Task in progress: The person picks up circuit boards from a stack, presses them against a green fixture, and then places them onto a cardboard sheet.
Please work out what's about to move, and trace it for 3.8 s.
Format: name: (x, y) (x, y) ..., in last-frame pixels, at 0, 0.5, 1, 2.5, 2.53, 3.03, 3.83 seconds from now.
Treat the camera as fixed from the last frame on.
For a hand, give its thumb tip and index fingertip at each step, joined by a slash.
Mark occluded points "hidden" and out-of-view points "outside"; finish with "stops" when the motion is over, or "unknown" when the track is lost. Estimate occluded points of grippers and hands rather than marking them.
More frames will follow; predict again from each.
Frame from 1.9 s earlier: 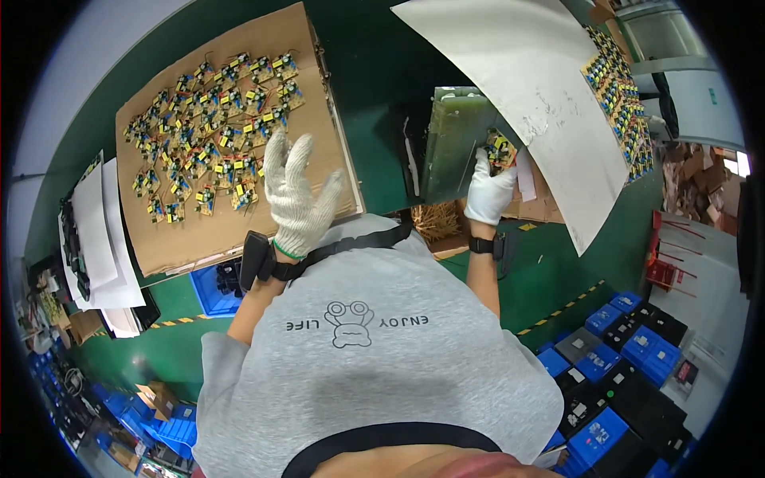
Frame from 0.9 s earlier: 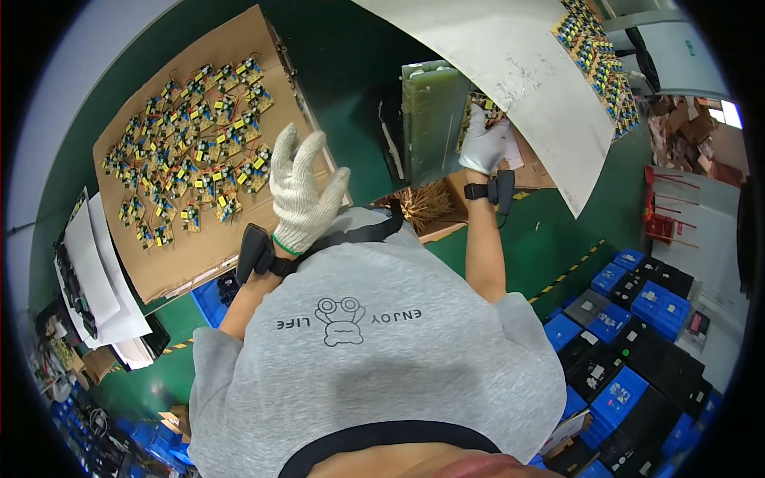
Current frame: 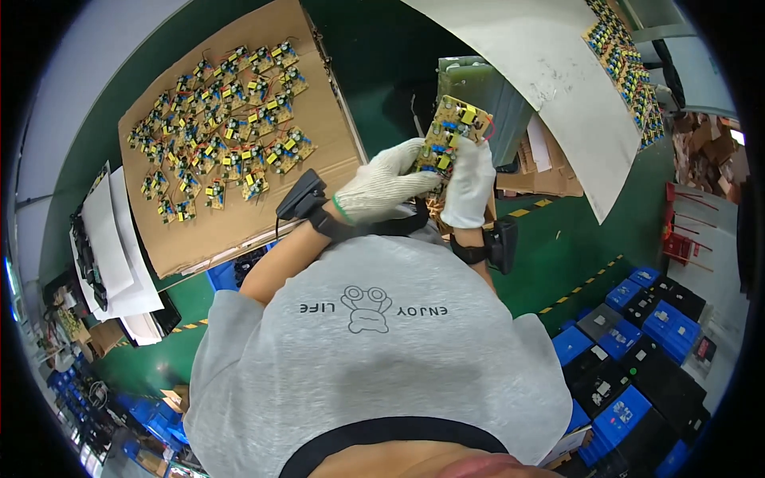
yellow circuit board panel: (448, 141) (428, 135) (427, 166) (501, 125) (502, 126) (461, 160) (310, 183)
left hand: (439, 180)/(440, 149) (417, 171)/(415, 133) (405, 177)/(411, 152) (401, 154)/(380, 115) (403, 154)/(382, 117) (436, 177)/(417, 138) (325, 190)/(292, 157)
right hand: (468, 138)/(452, 129) (462, 113)/(469, 123) (424, 178)/(442, 143) (522, 115)/(519, 116) (524, 116)/(520, 116) (484, 158)/(462, 150) (323, 124)/(313, 142)

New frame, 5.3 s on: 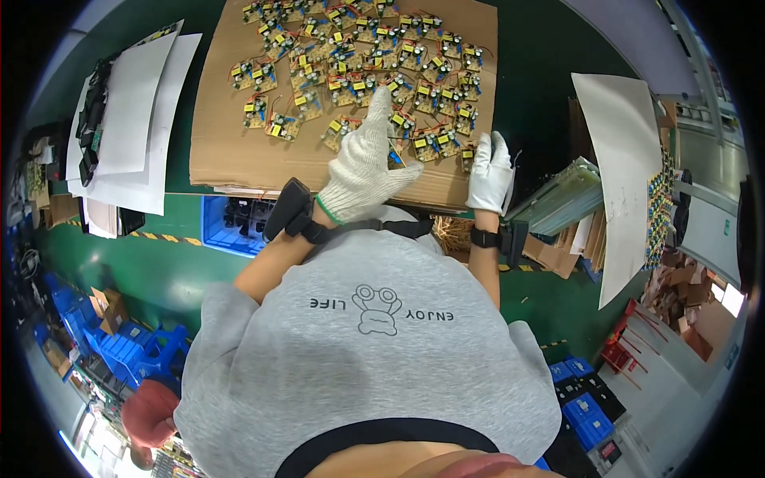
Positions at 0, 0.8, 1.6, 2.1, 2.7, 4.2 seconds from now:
yellow circuit board panel: (394, 155) hidden (437, 182) (438, 189) (433, 186) (436, 180)
left hand: (417, 168)/(383, 90) (427, 220)/(425, 126) (410, 171)/(442, 125) (420, 201)/(448, 149) (406, 192)/(425, 170) (399, 195)/(409, 151)
right hand: (484, 137)/(495, 133) (409, 176)/(406, 174) (473, 158)/(455, 154) (450, 162)/(449, 164) (416, 188)/(443, 167) (426, 190)/(443, 156)

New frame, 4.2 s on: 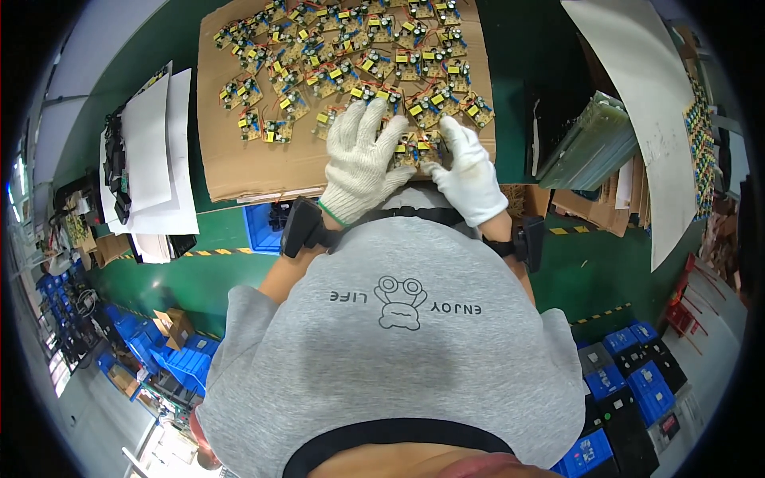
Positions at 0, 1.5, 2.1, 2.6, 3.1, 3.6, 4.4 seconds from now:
yellow circuit board panel: hidden hidden (699, 186) (692, 205) (581, 157) (576, 169) (602, 158)
left hand: (408, 172)/(403, 125) (437, 136)/(410, 88) (413, 112)/(386, 84) (437, 103)/(425, 73) (589, 152)/(583, 150) (559, 185)/(558, 150) (546, 164)/(537, 142)
right hand: (437, 162)/(446, 122) (694, 175)/(693, 182) (688, 184)/(689, 194) (688, 220)/(687, 217) (573, 195)/(577, 180) (593, 159)/(587, 158) (609, 152)/(610, 155)

